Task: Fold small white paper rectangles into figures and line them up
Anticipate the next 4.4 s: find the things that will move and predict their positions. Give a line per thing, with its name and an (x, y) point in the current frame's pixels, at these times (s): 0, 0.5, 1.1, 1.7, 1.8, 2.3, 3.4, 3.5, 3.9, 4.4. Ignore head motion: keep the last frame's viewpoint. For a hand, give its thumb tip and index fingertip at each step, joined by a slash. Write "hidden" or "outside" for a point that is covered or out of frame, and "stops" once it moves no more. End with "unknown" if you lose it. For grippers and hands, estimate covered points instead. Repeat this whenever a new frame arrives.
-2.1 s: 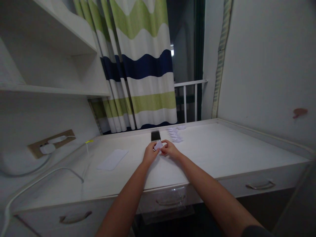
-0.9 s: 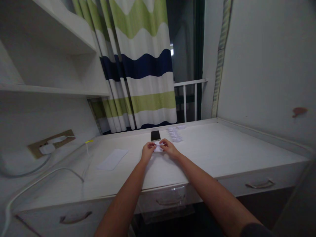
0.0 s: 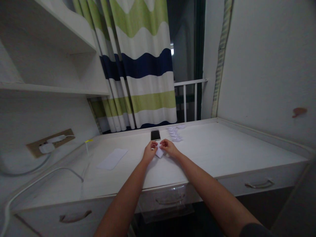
folded white paper boat: (159, 151) (161, 151) (160, 147) (158, 143) (159, 143) (159, 143) (160, 146) stops

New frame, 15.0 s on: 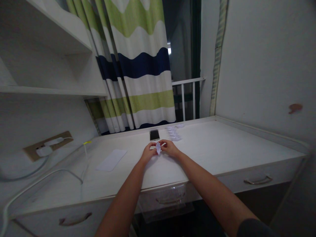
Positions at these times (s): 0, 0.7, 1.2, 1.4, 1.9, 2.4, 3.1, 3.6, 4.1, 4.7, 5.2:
folded white paper boat: (159, 148) (156, 148) (157, 147) (158, 147) (160, 149) (161, 149) (159, 148) (159, 149) (158, 146) (156, 142) (156, 143)
left hand: (158, 149)/(157, 145) (156, 146)/(155, 146) (159, 150)/(155, 143) (160, 152)/(157, 142) (162, 151)/(161, 152) (162, 151)/(162, 152) (159, 146)/(158, 146) (159, 146)/(157, 147) (155, 143)/(155, 144) (149, 140)/(148, 141) (158, 146)/(155, 140)
right hand: (159, 148)/(157, 144) (161, 148)/(157, 147) (160, 147)/(158, 145) (159, 146)/(158, 145) (158, 146)/(158, 148) (159, 145)/(158, 147) (159, 147)/(160, 147) (160, 147)/(160, 147) (160, 143)/(162, 144) (161, 139)/(164, 140) (160, 140)/(164, 141)

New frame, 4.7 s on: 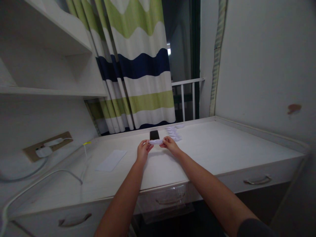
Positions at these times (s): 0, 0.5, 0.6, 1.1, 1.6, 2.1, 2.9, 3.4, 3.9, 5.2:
left hand: (149, 140)/(148, 142) (158, 146)/(155, 141) (159, 147)/(155, 142) (156, 144)/(153, 143) (159, 146)/(157, 144) (158, 145)/(157, 145) (158, 145)/(157, 145) (158, 147)/(157, 146) (158, 146)/(157, 146) (152, 141)/(154, 145)
right hand: (161, 139)/(164, 140) (160, 141)/(163, 142) (160, 141)/(163, 142) (160, 141)/(163, 141) (158, 147)/(158, 145) (159, 145)/(159, 144) (158, 148)/(159, 145) stops

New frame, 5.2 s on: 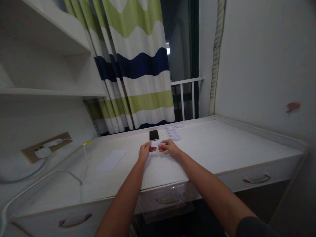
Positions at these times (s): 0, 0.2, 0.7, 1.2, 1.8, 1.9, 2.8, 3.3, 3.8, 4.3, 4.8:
left hand: (152, 140)/(154, 145) (150, 140)/(153, 144) (150, 140)/(152, 144) (152, 142)/(153, 142) (157, 144)/(157, 141) (157, 145)/(157, 141) (159, 147)/(160, 143) (158, 148)/(160, 144) stops

